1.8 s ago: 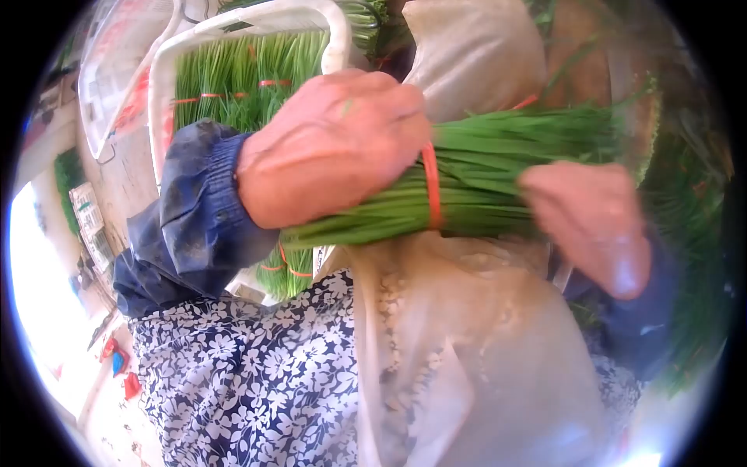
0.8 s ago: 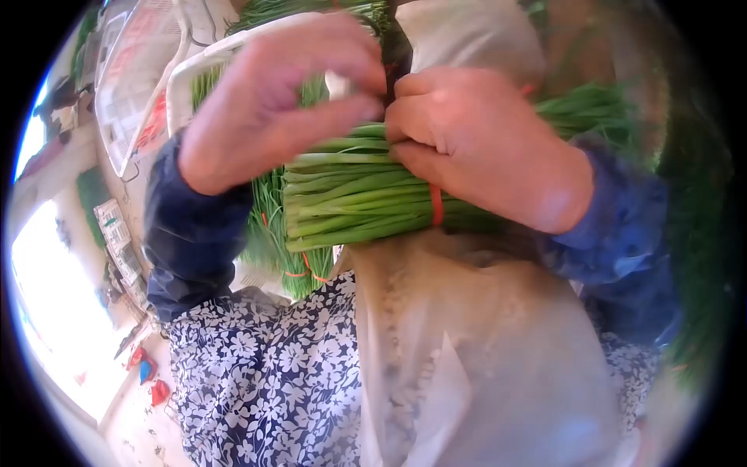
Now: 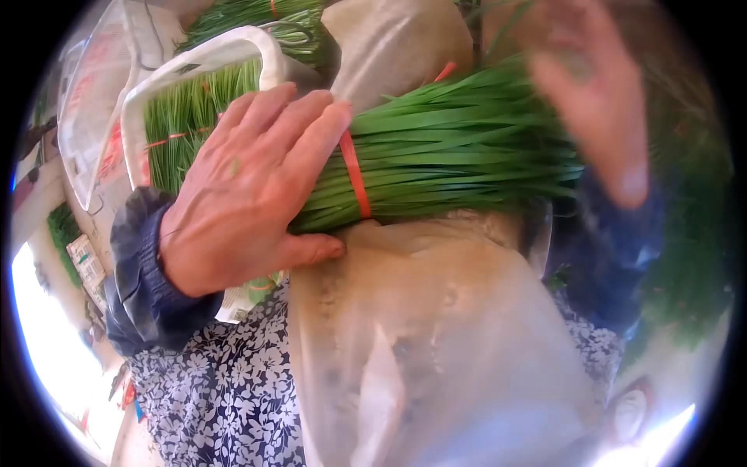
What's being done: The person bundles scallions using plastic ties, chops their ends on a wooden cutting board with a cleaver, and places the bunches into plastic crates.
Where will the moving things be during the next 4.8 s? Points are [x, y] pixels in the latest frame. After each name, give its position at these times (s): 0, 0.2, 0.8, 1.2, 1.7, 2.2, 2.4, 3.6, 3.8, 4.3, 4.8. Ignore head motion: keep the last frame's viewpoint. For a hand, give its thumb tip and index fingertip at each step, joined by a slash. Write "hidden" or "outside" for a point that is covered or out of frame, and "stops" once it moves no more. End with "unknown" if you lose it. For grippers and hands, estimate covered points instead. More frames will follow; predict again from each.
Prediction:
scallion bunch with red tie: [397, 158] [381, 167] [373, 140] [368, 113] [353, 158] [370, 110] [354, 93] [263, 125] [285, 126] hidden hidden
steel cleaver with dark handle: hidden hidden hidden hidden [562, 7] [562, 7] [562, 7] [562, 7] [570, 4] outside outside
left hand: [317, 231]/[349, 98] [298, 224]/[345, 109] [260, 198]/[340, 114] [278, 174]/[298, 40] [279, 191]/[282, 124] [339, 192]/[338, 130] [315, 162]/[308, 139] [177, 182]/[175, 161] [202, 179]/[200, 156] unknown
right hand: [544, 48]/outside [432, 201]/[384, 99] [453, 223]/[406, 164] [392, 26]/outside [352, 149]/[341, 128] [358, 229]/[382, 216] [317, 202]/[343, 203] [330, 195]/[215, 7] [354, 176]/[249, 23] unknown

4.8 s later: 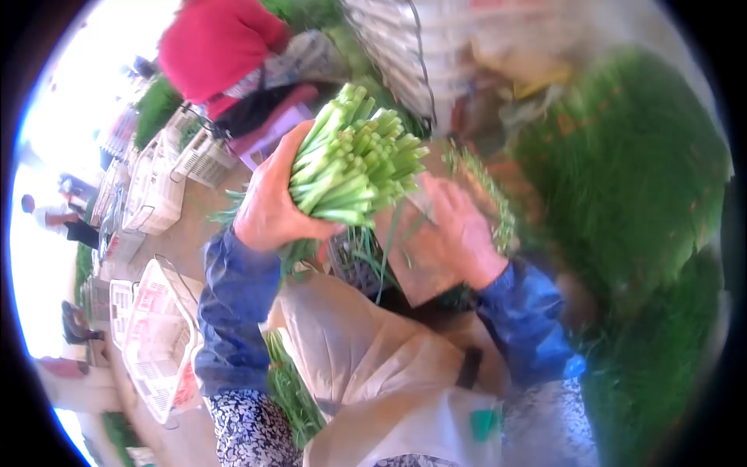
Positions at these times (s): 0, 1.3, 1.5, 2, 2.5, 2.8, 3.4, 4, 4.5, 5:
scallion bunch with red tie: [344, 175] [394, 243] [394, 240] [394, 241] [397, 240] [396, 238] [383, 210] [384, 215] [328, 143] [139, 142]
steel cleaver with dark handle: [423, 201] [466, 223] [455, 219] [430, 224] [435, 219] [431, 205] [433, 181] [432, 195] [432, 191] [431, 186]
left hand: [338, 226]/[316, 123] [406, 253]/[402, 219] [405, 253]/[401, 220] [405, 253]/[401, 226] [415, 240]/[405, 215] [418, 246]/[414, 211] [382, 228]/[381, 184] [382, 226]/[379, 190] [347, 168]/[316, 117] [145, 161]/[131, 118]
right hand: [421, 229]/[427, 175] [475, 239]/[474, 237] [466, 241]/[467, 240] [443, 245]/[452, 246] [446, 248]/[453, 247] [449, 232]/[455, 231] [459, 207]/[467, 211] [441, 211]/[444, 208] [478, 211]/[466, 192] [473, 199]/[462, 171]

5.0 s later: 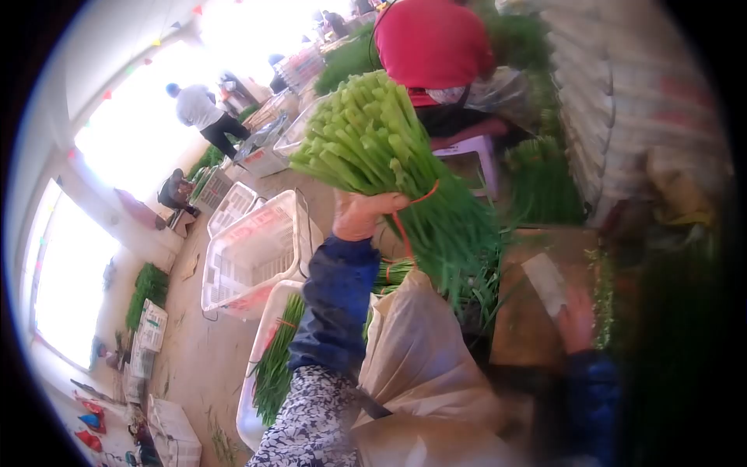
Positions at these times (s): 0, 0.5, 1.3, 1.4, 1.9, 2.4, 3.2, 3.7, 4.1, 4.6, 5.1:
scallion bunch with red tie: [397, 181] [389, 221] [431, 332] [430, 329] [436, 329] [445, 336] [448, 322] [461, 328] [455, 330] [458, 332] [468, 329]
left hand: [401, 200]/[391, 154] [381, 259]/[365, 185] [410, 357]/[418, 296] [410, 353]/[422, 300] [418, 350]/[436, 303] [428, 350]/[453, 302] [430, 346]/[446, 292] [437, 351]/[448, 294] [426, 353]/[435, 298] [440, 360]/[451, 300] [461, 357]/[471, 294]
right hand: [565, 310]/[569, 287] [507, 315]/[507, 283] [476, 331]/[485, 315] [477, 326]/[484, 314] [469, 344]/[475, 331] [477, 359]/[481, 351] [508, 333]/[509, 332] [482, 362]/[486, 351] [479, 359]/[487, 348] [465, 364]/[469, 354] [501, 305]/[480, 297]

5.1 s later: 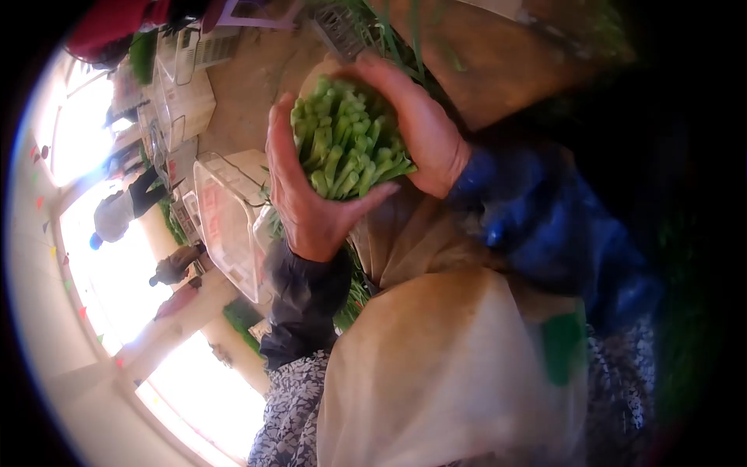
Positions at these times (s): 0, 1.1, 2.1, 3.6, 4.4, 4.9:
scallion bunch with red tie: [348, 142] [301, 199] [166, 186] hidden hidden hidden
left hand: [392, 181]/[276, 108] [400, 162]/[342, 93] [186, 198]/[114, 202] [273, 117]/[278, 107] [292, 69]/[283, 49] unknown
right hand: [367, 61]/[324, 81] [361, 101]/[351, 69] [97, 130]/[95, 93] unknown

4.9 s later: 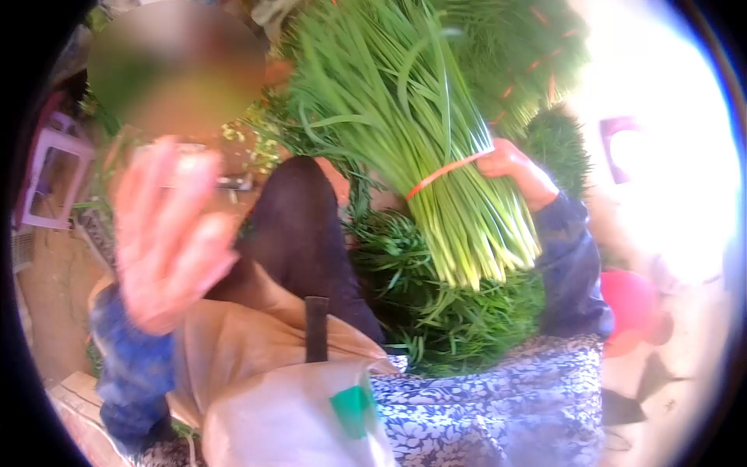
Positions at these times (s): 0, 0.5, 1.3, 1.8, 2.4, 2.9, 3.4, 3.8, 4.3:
steel cleaver with dark handle: [216, 180] [209, 128] [266, 88] [216, 140] [216, 138] [205, 121] [235, 119] [223, 119] [253, 119]
scallion bunch with red tie: [426, 152] [96, 111] [156, 221] [160, 211] [157, 210] [159, 205] [159, 201] [184, 185] [184, 198]
left hand: [206, 244]/[211, 192] [91, 147]/[87, 78] [208, 214]/[183, 141] [209, 189]/[173, 149] [200, 182]/[177, 160] [204, 180]/[179, 155] [221, 169]/[189, 139] [224, 175]/[195, 142] [217, 179]/[191, 150]
right hand: [479, 165]/[454, 157] [202, 105]/[197, 85] [276, 101]/[284, 117] [245, 179]/[253, 174] [235, 174]/[245, 169] [221, 149]/[232, 151] [262, 145]/[269, 139] [257, 135]/[266, 135] [261, 138]/[268, 140]

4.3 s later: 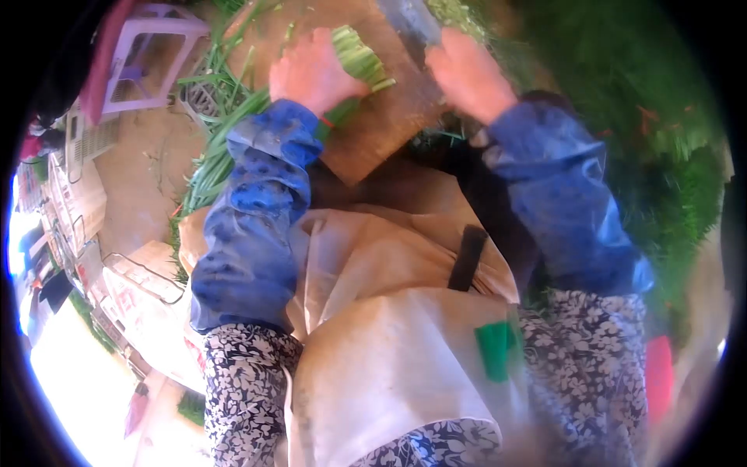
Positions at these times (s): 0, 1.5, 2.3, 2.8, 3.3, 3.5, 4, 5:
scallion bunch with red tie: [309, 103] [269, 70] [256, 211] [264, 312] [264, 288] [266, 278] [268, 285] [278, 268]
left hand: [358, 86]/[324, 48] [316, 36]/[302, 33] [242, 331]/[177, 331] [319, 383]/[322, 382] [328, 376]/[330, 376] [344, 374]/[342, 375] [320, 365]/[318, 367] [326, 373]/[320, 369]
right hand: [427, 50]/[433, 53] [406, 6]/outside unknown

